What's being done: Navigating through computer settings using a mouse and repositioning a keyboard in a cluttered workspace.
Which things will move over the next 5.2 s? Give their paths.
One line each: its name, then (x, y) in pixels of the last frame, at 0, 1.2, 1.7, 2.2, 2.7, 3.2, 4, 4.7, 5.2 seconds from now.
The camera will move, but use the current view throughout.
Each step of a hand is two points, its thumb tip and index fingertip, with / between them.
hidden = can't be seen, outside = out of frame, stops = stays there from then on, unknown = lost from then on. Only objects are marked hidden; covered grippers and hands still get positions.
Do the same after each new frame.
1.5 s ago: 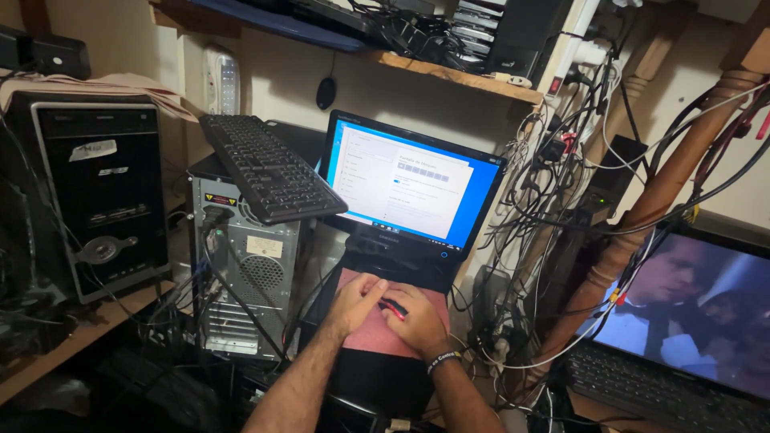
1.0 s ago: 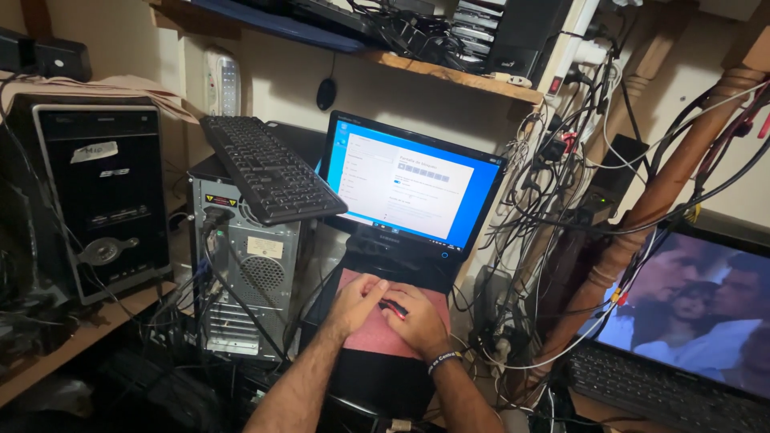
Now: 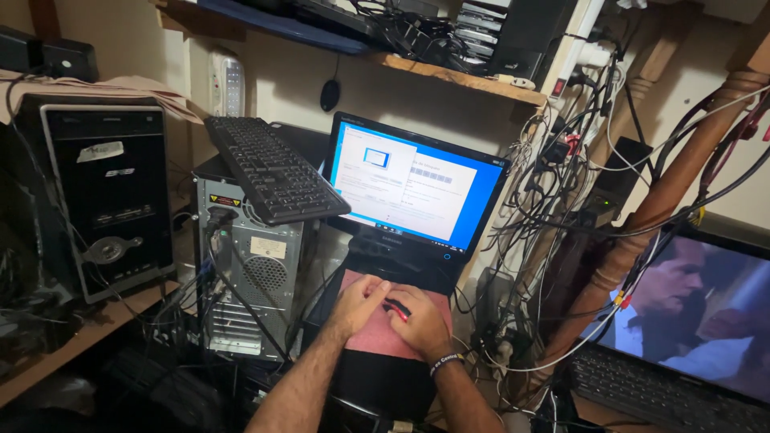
black full-size keyboard: (276, 168) (276, 168) (276, 168) (276, 168) (276, 168) (276, 168) (278, 171) (276, 171) (296, 207)
left hand: (389, 283)/(386, 284) (388, 285)/(388, 289) (388, 284)/(387, 289) (387, 285)/(387, 289) (387, 284)/(387, 290) (399, 286)/(391, 298) (256, 198)/(292, 196) (279, 230)/(259, 222) (307, 366)/(320, 327)
right hand: (388, 311)/(384, 294) (387, 314)/(381, 295) (386, 315)/(380, 296) (384, 315)/(380, 295) (384, 315)/(379, 295) (385, 316)/(383, 294) (424, 273)/(408, 277) (442, 264)/(406, 256) (400, 332)/(386, 300)

